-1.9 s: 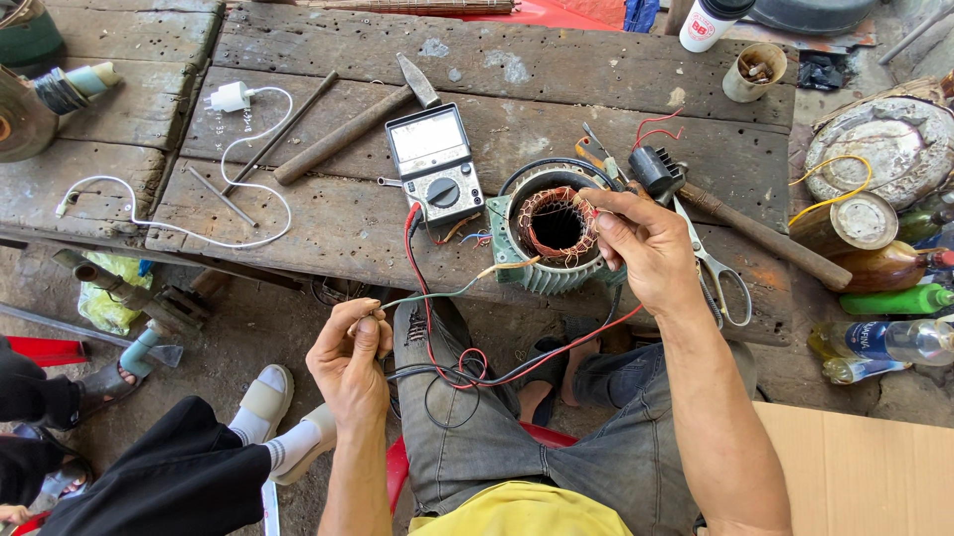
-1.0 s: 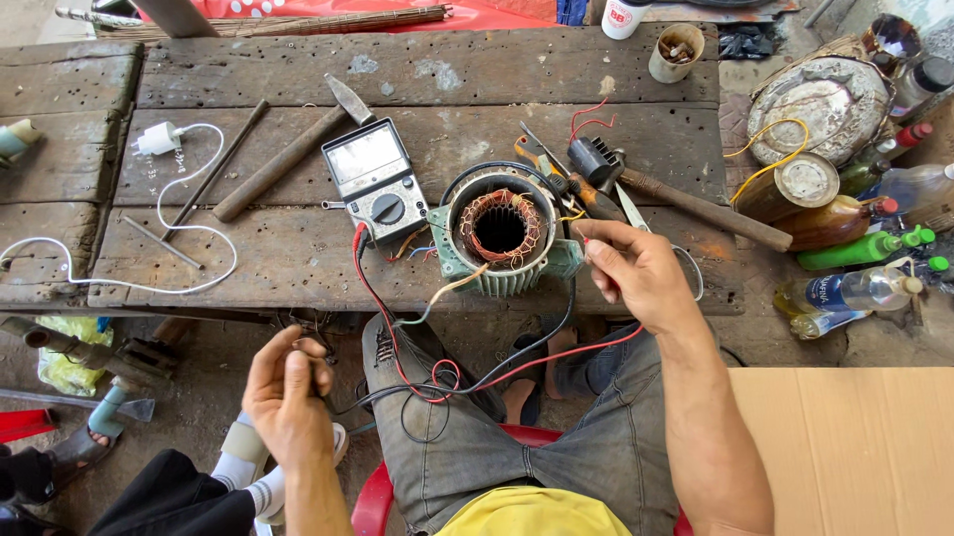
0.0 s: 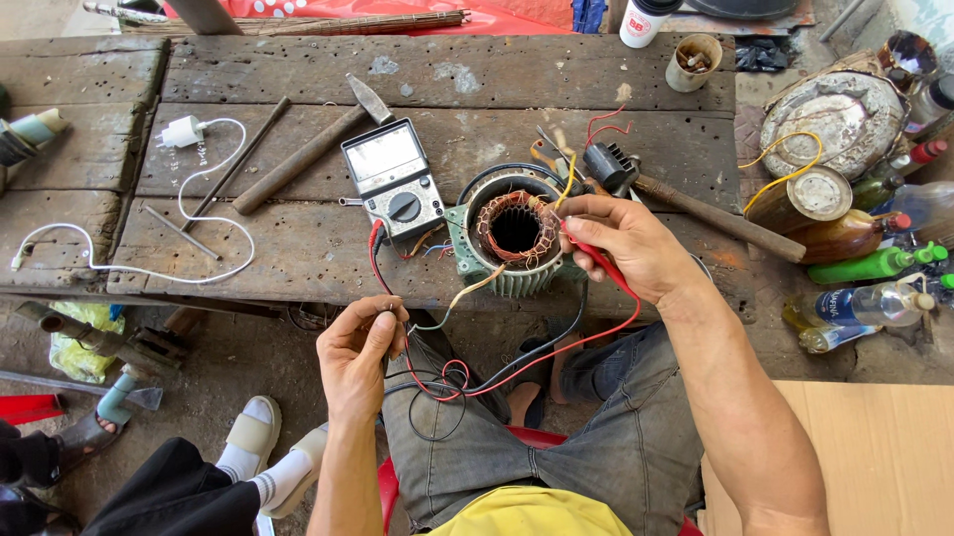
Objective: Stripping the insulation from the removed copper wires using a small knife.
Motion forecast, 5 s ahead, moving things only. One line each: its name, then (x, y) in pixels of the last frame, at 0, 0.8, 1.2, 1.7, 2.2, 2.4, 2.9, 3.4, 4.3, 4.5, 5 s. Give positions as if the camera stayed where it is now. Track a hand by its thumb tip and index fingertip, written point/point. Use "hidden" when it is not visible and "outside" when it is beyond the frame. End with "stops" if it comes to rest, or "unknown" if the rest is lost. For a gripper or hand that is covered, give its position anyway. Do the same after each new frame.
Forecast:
red multimeter probe: (595, 256) (593, 261) (590, 256) (590, 257) (591, 258) (591, 258) (591, 259) (590, 257) (505, 212) (499, 217) (493, 217)
black multimeter probe: (385, 328) (406, 245) (410, 265) (405, 252) (411, 241) (405, 241) (409, 240) (408, 240) (417, 214) (425, 215) (431, 218)
yellow lead wire with beige sleeve: (571, 173) (593, 164) (591, 168) (594, 166) (595, 164) (595, 164) (596, 163) (594, 165) hidden hidden hidden
left hand: (392, 314)/(397, 303) (435, 228)/(439, 213) (428, 243)/(438, 231) (437, 238)/(435, 219) (447, 227)/(434, 203) (439, 229)/(427, 204) (441, 225)/(430, 201) (441, 224)/(435, 209) (451, 205)/(447, 182) (459, 206)/(455, 183) (457, 213)/(452, 181)
right hand: (568, 225)/(550, 211) (568, 232)/(553, 221) (568, 229)/(555, 218) (568, 228)/(555, 218) (566, 228)/(553, 218) (565, 229)/(554, 218) (566, 228)/(553, 217) (565, 227)/(552, 218) (473, 222)/(470, 202) (476, 218)/(474, 210) (472, 213)/(477, 212)

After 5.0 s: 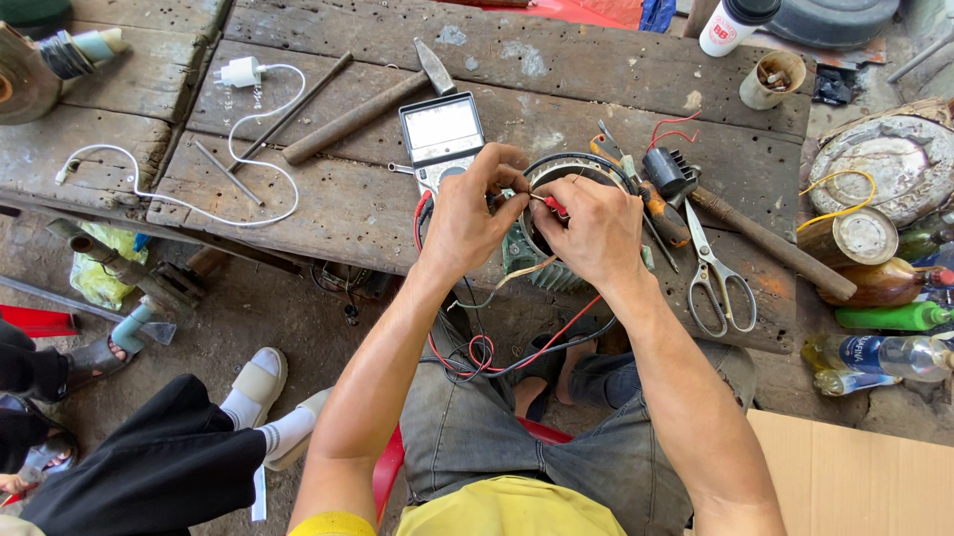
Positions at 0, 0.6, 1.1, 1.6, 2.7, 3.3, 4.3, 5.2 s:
black multimeter probe: (495, 198) (494, 191) (494, 195) (480, 189) (502, 190) (498, 193) (505, 195) (473, 197)
left hand: (520, 197)/(525, 164) (526, 194)/(527, 156) (529, 201)/(528, 156) (519, 194)/(514, 169) (526, 202)/(529, 149) (525, 197)/(519, 166) (530, 203)/(522, 175) (503, 191)/(503, 169)

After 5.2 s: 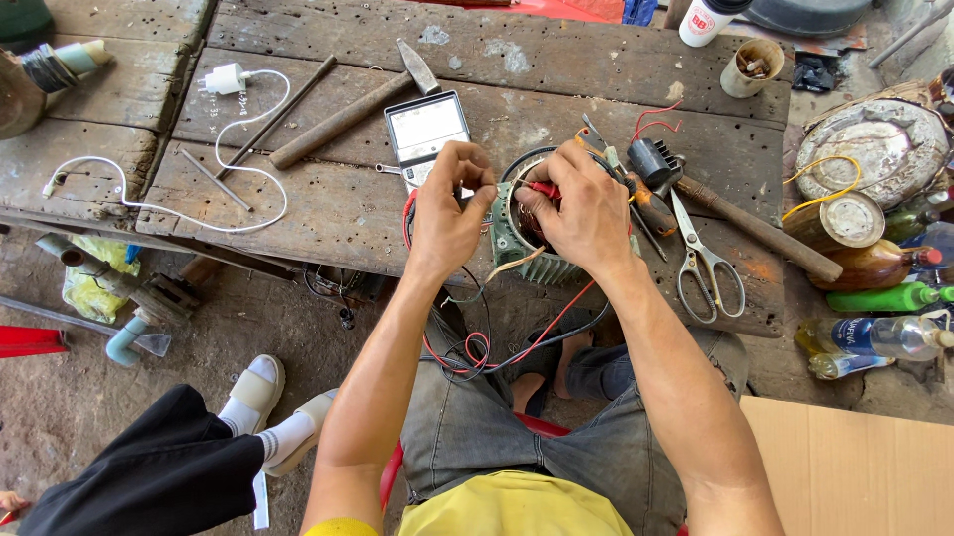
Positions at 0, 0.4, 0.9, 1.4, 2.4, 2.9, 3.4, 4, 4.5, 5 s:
red multimeter probe: (541, 189) (581, 174) (683, 220) (659, 262) (623, 242) (625, 242) (622, 244) stops
black multimeter probe: (459, 194) (453, 186) (437, 208) (430, 221) (442, 218) (455, 208) (448, 251) (447, 223) (497, 194) (505, 178)
yellow lead wire with beige sleeve: hidden hidden (627, 199) (627, 199) (619, 169) stops
left hand: (489, 186)/(487, 164) (487, 180)/(475, 160) (439, 178)/(458, 179) (447, 200)/(461, 196) (462, 211)/(472, 194) (490, 208)/(492, 183) (482, 239)/(482, 221) (484, 228)/(490, 204) (508, 205)/(526, 190) (498, 186)/(520, 187)
right hand: (519, 187)/(533, 186) (552, 163)/(566, 170) (692, 170)/(655, 157) (643, 222)/(621, 213) (608, 203)/(589, 207) (610, 206)/(594, 208) (608, 206)/(590, 208) stops

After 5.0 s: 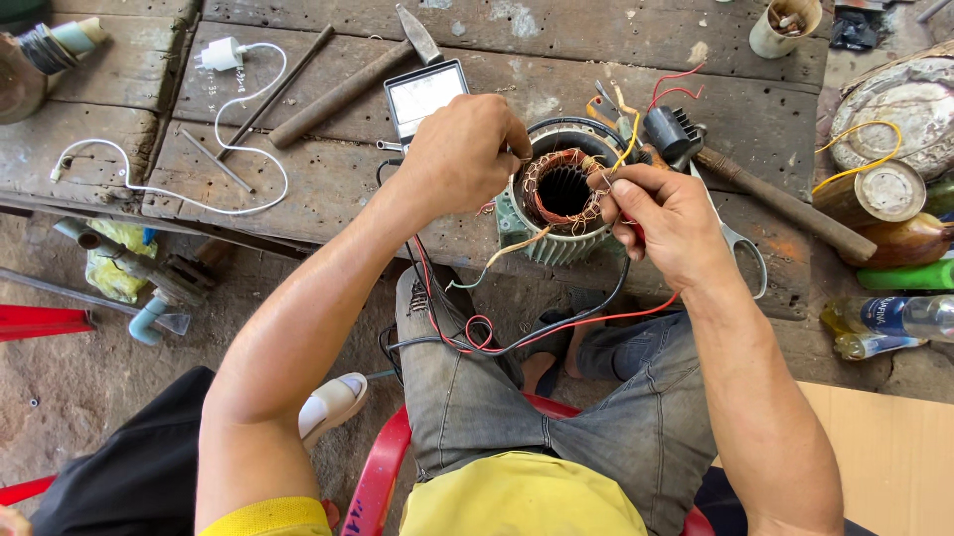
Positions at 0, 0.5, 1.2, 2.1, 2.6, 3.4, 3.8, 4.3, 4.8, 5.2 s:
red multimeter probe: (634, 229) (632, 227) (633, 222) (643, 231) (653, 237) (650, 233) (653, 237) (651, 238) (650, 238) (644, 224)
black multimeter probe: (507, 153) (508, 153) (467, 184) (448, 207) (490, 231) (487, 232) (488, 234) (486, 234) (487, 233) (453, 227)
yellow lead wire with beige sleeve: (634, 134) (633, 131) (635, 127) (646, 135) (652, 130) (653, 130) (653, 129) (653, 127) (661, 123) (645, 145)
left hand: (498, 162)/(523, 162) (510, 163)/(524, 160) (492, 190)/(503, 179) (484, 195)/(492, 183) (508, 214)/(519, 201) (506, 218)/(517, 206) (506, 220)/(517, 206) (504, 220)/(516, 206) (504, 219)/(515, 207) (484, 220)/(489, 192)
right hand: (616, 187)/(591, 183) (614, 183)/(595, 183) (616, 181)/(596, 177) (629, 193)/(606, 188) (633, 193)/(607, 184) (634, 194)/(609, 186) (634, 195)/(609, 185) (633, 196)/(609, 185) (631, 197)/(607, 184) (635, 195)/(614, 179)

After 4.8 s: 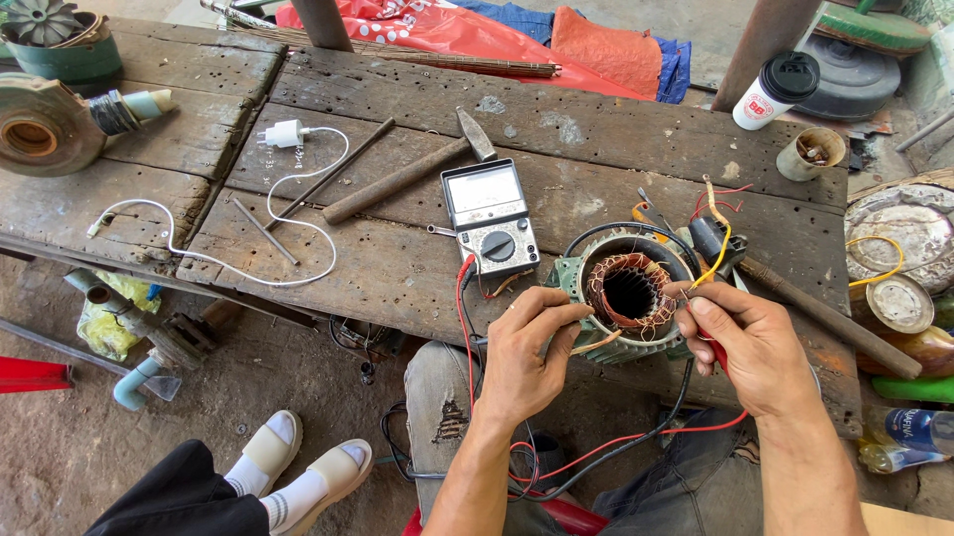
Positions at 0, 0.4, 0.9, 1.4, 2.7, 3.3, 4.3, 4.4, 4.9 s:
red multimeter probe: (714, 348) (709, 334) (704, 352) (695, 345) (645, 359) (655, 354) (706, 286) stops
black multimeter probe: (556, 333) (522, 325) (543, 355) (475, 346) (501, 328) (495, 317) (458, 316) (455, 317) (449, 316)
green lead wire with beige sleeve: (583, 350) (583, 350) (582, 349) (576, 364) (565, 337) (572, 330) (556, 337) stops
yellow lead wire with beige sleeve: (726, 240) (711, 258) (707, 276) stops
left hand: (574, 320)/(588, 310) (554, 320)/(562, 293) (584, 366)/(583, 347) (510, 333)/(517, 323) (505, 311)/(519, 291) (499, 312)/(503, 283) (455, 312)/(467, 297) (452, 313)/(463, 298) (447, 315)/(454, 302)
right hand: (693, 305)/(665, 290) (699, 305)/(674, 286) (688, 311)/(671, 312) (691, 313)/(669, 316) (614, 340)/(612, 334) (619, 331)/(615, 330) (666, 256)/(645, 245) (669, 258)/(646, 252) (682, 258)/(659, 249)

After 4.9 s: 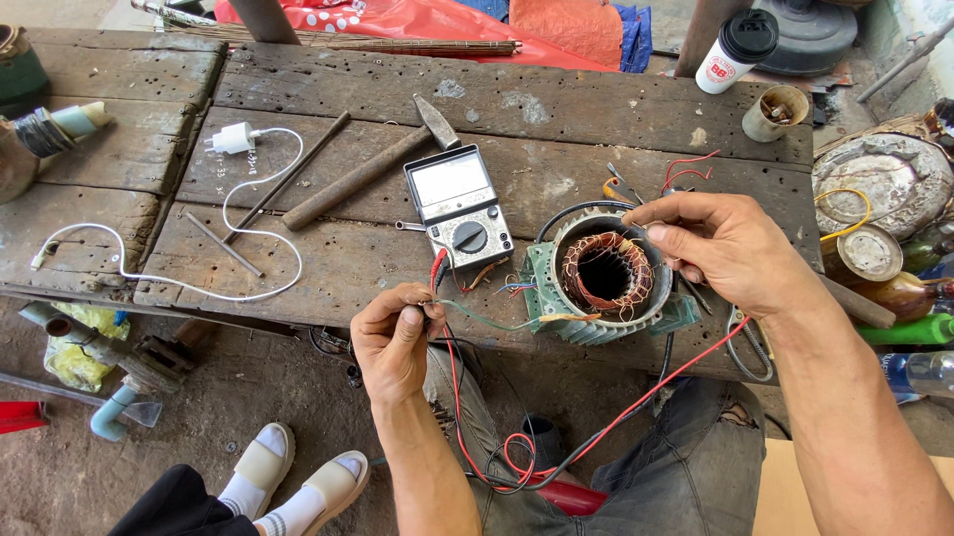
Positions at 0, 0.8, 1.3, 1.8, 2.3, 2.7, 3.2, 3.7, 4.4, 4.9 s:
red multimeter probe: (678, 256) (603, 286) hidden hidden hidden hidden (620, 287) (556, 474) outside outside
black multimeter probe: (417, 316) (421, 332) (422, 334) (421, 335) (421, 335) (420, 335) (409, 336) (471, 466) (472, 504) (484, 456)
green lead wire with beige sleeve: (519, 326) (522, 339) (520, 340) (518, 341) (516, 342) (514, 342) (515, 331) (557, 382) (538, 357) (538, 357)
left hand: (414, 314)/(422, 300) (418, 333)/(430, 323) (418, 334)/(430, 325) (417, 335)/(429, 326) (418, 335)/(430, 326) (416, 336)/(430, 327) (404, 338)/(408, 310) (493, 472)/(495, 451) (500, 500)/(498, 484) (512, 450)/(515, 439)
right hand: (649, 232)/(626, 225) (578, 290)/(560, 278) (577, 290)/(567, 291) (580, 309)/(553, 289) (566, 301)/(549, 292) (564, 304)/(543, 293) (606, 294)/(573, 255) (552, 487)/(532, 459) (585, 433)/(611, 371) (536, 322)/(557, 256)

